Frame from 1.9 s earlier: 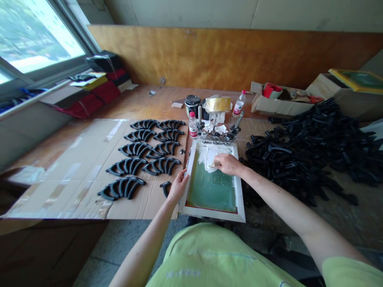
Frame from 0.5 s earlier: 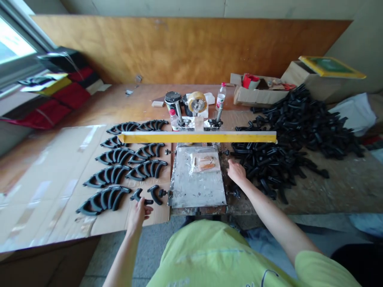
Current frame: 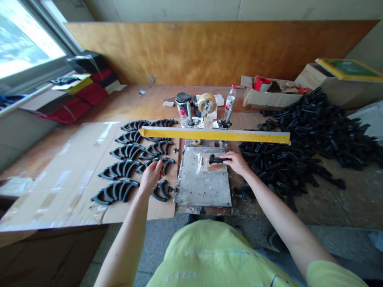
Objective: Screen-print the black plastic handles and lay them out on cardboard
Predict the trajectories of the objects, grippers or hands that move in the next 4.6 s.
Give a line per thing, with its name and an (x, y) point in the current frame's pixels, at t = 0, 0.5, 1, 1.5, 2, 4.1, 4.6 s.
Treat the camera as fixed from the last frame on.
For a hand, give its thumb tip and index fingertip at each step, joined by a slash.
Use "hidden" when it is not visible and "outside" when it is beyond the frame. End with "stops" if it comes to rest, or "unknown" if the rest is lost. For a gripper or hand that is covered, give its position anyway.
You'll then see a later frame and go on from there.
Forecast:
screen-printing frame with green mesh: (211, 135) (209, 169) (207, 177) (206, 177) (212, 153) (209, 169) (207, 175)
small wooden squeegee: (208, 124) (208, 124) (201, 155) (203, 164) (205, 129) (205, 129) (201, 153)
black plastic handle: (218, 159) hidden hidden hidden hidden hidden (147, 192)
left hand: (162, 162)/(164, 168) (172, 153)/(180, 157) (183, 174)/(181, 169) (182, 174)/(181, 169) (164, 140)/(175, 141) (169, 155)/(178, 158) (182, 175)/(181, 170)
right hand: (225, 161)/(221, 158) (232, 153)/(227, 150) (209, 156)/(206, 157) (209, 166)/(206, 167) (234, 137)/(232, 135) (233, 152)/(228, 149) (210, 156)/(207, 156)

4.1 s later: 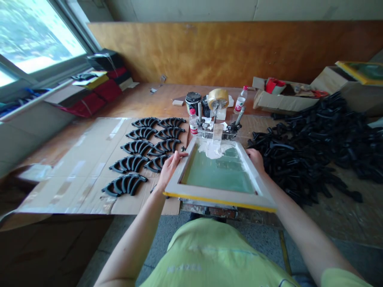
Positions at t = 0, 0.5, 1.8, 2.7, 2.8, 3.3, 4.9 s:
screen-printing frame with green mesh: (218, 170) (214, 176) (228, 136) (228, 136) (228, 136) (221, 161) (226, 139)
small wooden squeegee: (218, 132) (212, 153) (220, 125) stops
black plastic handle: hidden hidden (217, 162) (153, 193) (157, 193) hidden hidden
black plastic handle: hidden hidden hidden (247, 153) (228, 158) hidden (219, 162)
left hand: (180, 152)/(188, 156) (189, 174)/(188, 168) (190, 145)/(194, 146) (156, 189)/(156, 199) (160, 171)/(160, 180) (174, 144)/(186, 148) (177, 133)/(186, 133)
right hand: (241, 154)/(237, 150) (218, 156)/(215, 156) (222, 165)/(221, 162) (242, 157)/(240, 152) (231, 161)/(227, 157) (235, 159)/(231, 155) unknown

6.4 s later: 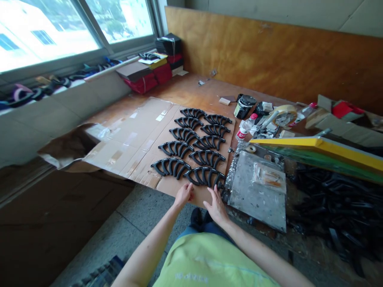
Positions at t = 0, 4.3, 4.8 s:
right hand: (206, 202)/(208, 189) (226, 160)/(225, 151) (370, 253)/(375, 252)

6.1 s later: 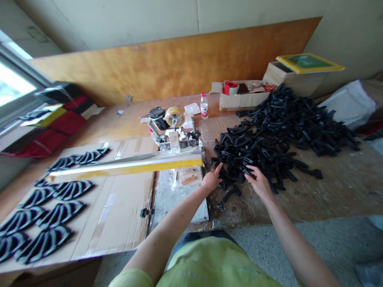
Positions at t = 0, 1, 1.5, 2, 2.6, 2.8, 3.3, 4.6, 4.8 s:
screen-printing frame with green mesh: (141, 163) (154, 161) (175, 194) (177, 192) (176, 193) (170, 190) (173, 155) (173, 190) (177, 193)
small wooden squeegee: (174, 140) (174, 140) (173, 155) (163, 173) (142, 184) (129, 156) stops
black plastic handle: (249, 172) (183, 175) hidden hidden hidden hidden (180, 173) (127, 211) (127, 211)
left hand: (220, 181)/(221, 164) (100, 165)/(125, 160) (152, 195)/(154, 187) (153, 195)/(155, 188) (150, 195)/(153, 187) (128, 186)/(142, 181) (156, 181)/(166, 183) (129, 186)/(142, 182) (145, 194)/(149, 186)
right hand: (247, 175)/(246, 167) (200, 160)/(197, 158) (177, 158)/(176, 154) (181, 172)/(177, 172) (177, 177)/(172, 176) (181, 147)/(178, 137) (180, 183)/(179, 181) unknown

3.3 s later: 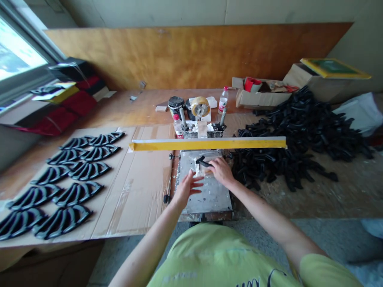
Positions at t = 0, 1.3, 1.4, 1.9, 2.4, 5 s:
screen-printing frame with green mesh: (206, 143) (206, 178) (205, 181) (204, 181) (205, 182) (213, 142)
small wooden squeegee: (202, 129) (202, 129) (202, 129) (200, 167) (197, 153) (202, 129)
black plastic handle: (203, 163) (152, 195) stops
left hand: (191, 167)/(196, 170) (169, 168)/(176, 166) (178, 179)/(176, 172) (180, 181)/(178, 175) (178, 179)/(176, 172) (190, 192)/(190, 193)

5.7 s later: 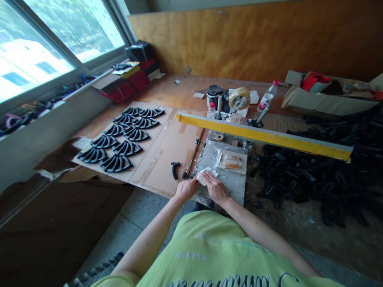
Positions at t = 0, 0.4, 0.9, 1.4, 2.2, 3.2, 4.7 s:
screen-printing frame with green mesh: (248, 133) (248, 133) (248, 133) (248, 133) (247, 136) (232, 160) (239, 142)
white wiping tissue: (206, 175) (207, 173) (250, 178) hidden hidden hidden hidden
black plastic handle: (198, 180) (197, 180) (205, 177) (221, 177) (259, 176) hidden (230, 156)
left hand: (200, 182)/(198, 176) (200, 183)/(198, 174) (200, 182)/(198, 174) (194, 184)/(194, 186) (254, 181)/(254, 177) (191, 138)/(202, 142) (193, 125)/(202, 127)
right hand: (208, 183)/(200, 174) (211, 185)/(202, 176) (258, 175)/(254, 171) (260, 143)/(257, 141) (281, 151)/(280, 152) (262, 152)/(261, 147) (260, 138)/(259, 137)

